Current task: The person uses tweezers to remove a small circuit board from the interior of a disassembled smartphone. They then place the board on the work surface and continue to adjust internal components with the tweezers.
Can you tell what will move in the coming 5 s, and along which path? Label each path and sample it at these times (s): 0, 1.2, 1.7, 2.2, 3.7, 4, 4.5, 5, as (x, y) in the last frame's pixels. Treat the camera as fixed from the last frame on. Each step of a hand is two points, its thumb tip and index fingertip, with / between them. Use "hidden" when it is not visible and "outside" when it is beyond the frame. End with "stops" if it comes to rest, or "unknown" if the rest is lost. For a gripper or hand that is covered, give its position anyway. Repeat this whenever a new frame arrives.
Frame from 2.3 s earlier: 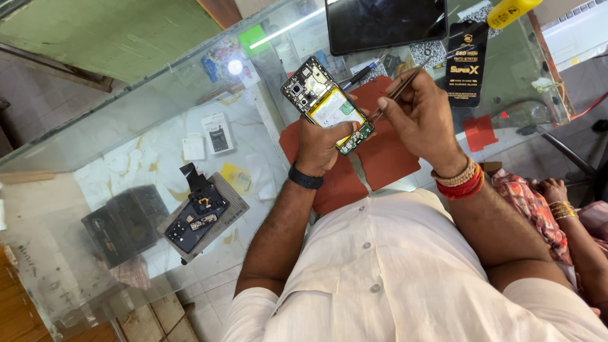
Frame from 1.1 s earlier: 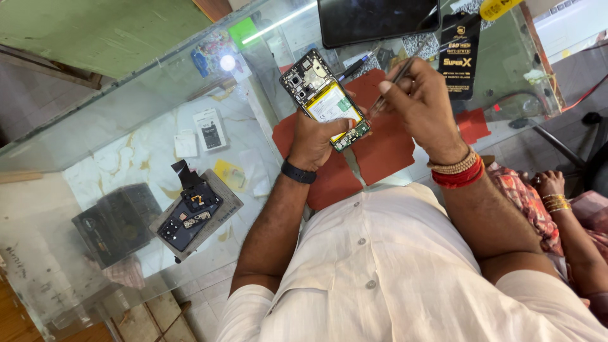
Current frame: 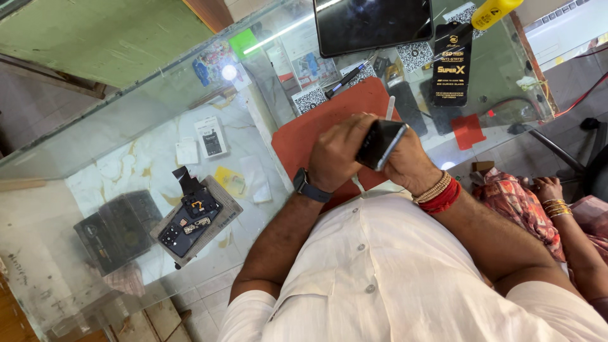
opened smartphone with exposed battery: (380, 144) (320, 106) (323, 107) (325, 108) (319, 106) (320, 107) (322, 110) (324, 129)
metal tweezers: (390, 107) (399, 92) (395, 89) (391, 92) (387, 145) (364, 166) (366, 164) (384, 171)
small green circuit board: hidden (358, 131) (361, 134) (361, 137) (371, 128) stops
left hand: (365, 143)/(372, 115) (347, 126)/(343, 99) (349, 127)/(343, 98) (350, 130)/(347, 102) (342, 125)/(339, 94) (344, 125)/(342, 95) (347, 125)/(343, 97) (336, 129)/(337, 108)
right hand: (375, 127)/(363, 125) (398, 89)/(401, 80) (390, 88)/(391, 80) (385, 90)/(387, 81) (373, 141)/(376, 137) (350, 148)/(351, 139) (349, 157)/(355, 136) (354, 177)/(378, 126)

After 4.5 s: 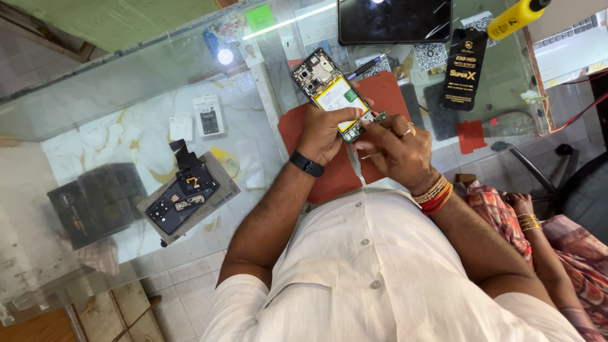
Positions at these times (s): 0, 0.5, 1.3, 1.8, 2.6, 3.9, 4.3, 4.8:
opened smartphone with exposed battery: (333, 95) (333, 114) (323, 134) (318, 132) (317, 135) (327, 134) stops
metal tweezers: (372, 154) (390, 163) (368, 159) (372, 182) (368, 172) (407, 145) (395, 163) (386, 170)
left hand: (357, 113)/(355, 85) (347, 115)/(348, 96) (315, 155)/(326, 152) (331, 163)/(336, 154) (331, 162)/(338, 128) (347, 148)/(349, 131) stops
right hand: (356, 145)/(366, 124) (358, 166)/(389, 116) (347, 162)/(374, 109) (357, 164)/(365, 158) (349, 165)/(366, 150) (398, 141)/(393, 139) (383, 154)/(388, 149) (374, 159)/(377, 158)

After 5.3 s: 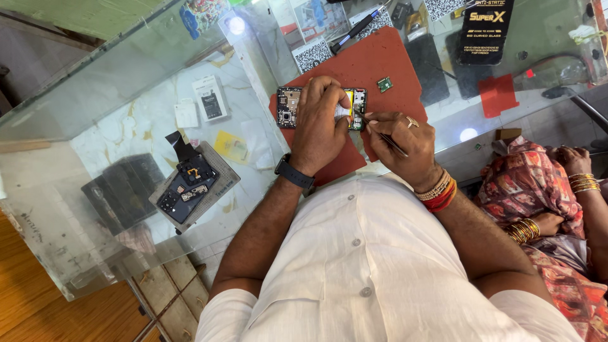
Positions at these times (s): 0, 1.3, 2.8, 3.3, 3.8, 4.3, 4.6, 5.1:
opened smartphone with exposed battery: (322, 108) (322, 108) (323, 109) (323, 109) (323, 109) (331, 106) (355, 90) (355, 90)
metal tweezers: (387, 139) (381, 142) (384, 143) (387, 142) (389, 141) (410, 121) (439, 87) (435, 76)
left hand: (344, 118)/(342, 104) (344, 119)/(343, 104) (344, 118)/(344, 103) (345, 119)/(344, 104) (344, 120)/(344, 103) (350, 121)/(348, 116) (380, 131)/(374, 120) (392, 121)/(382, 109)
right hand: (371, 126)/(378, 126) (367, 131)/(374, 131) (368, 130)/(377, 132) (371, 131)/(379, 131) (372, 131)/(381, 131) (389, 121)/(396, 117) (414, 99)/(408, 95) (414, 88)/(410, 84)

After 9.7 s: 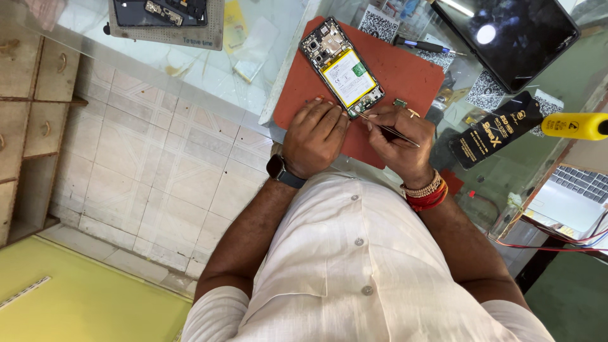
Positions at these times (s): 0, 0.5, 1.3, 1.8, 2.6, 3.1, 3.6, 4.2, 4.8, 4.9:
left hand: (347, 123)/(344, 113) (347, 124)/(345, 113) (338, 136)/(344, 117) stops

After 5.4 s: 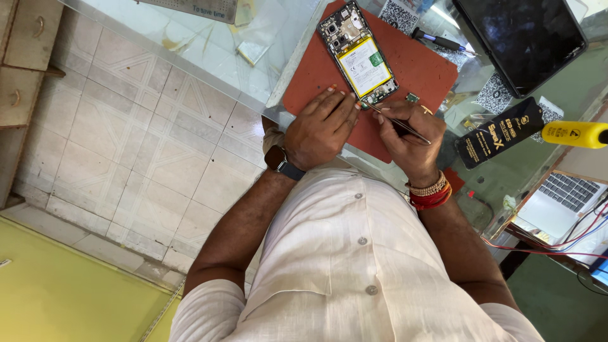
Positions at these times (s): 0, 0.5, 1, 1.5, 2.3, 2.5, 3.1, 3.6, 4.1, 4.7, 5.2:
metal tweezers: (400, 124) (399, 128) (404, 125) (426, 117) (434, 91) (425, 91) (401, 80) stops
bundle of banknotes: hidden hidden hidden hidden outside outside outside (334, 40) (321, 37) (302, 44) (262, 34)
left hand: (350, 123)/(355, 105) (351, 123)/(355, 107) (351, 122)/(356, 105) (343, 112)/(350, 96) (245, 53)/(244, 44) (224, 47)/(216, 45) (204, 49)/(193, 44) outside outside (270, 4)/(274, 1) outside
right hand: (382, 118)/(386, 111) (383, 121)/(384, 116) (387, 115)/(390, 113) (410, 108)/(416, 103) (427, 109)/(429, 116) (421, 103)/(422, 106) outside outside (309, 2)/outside outside (239, 29)/(255, 26)

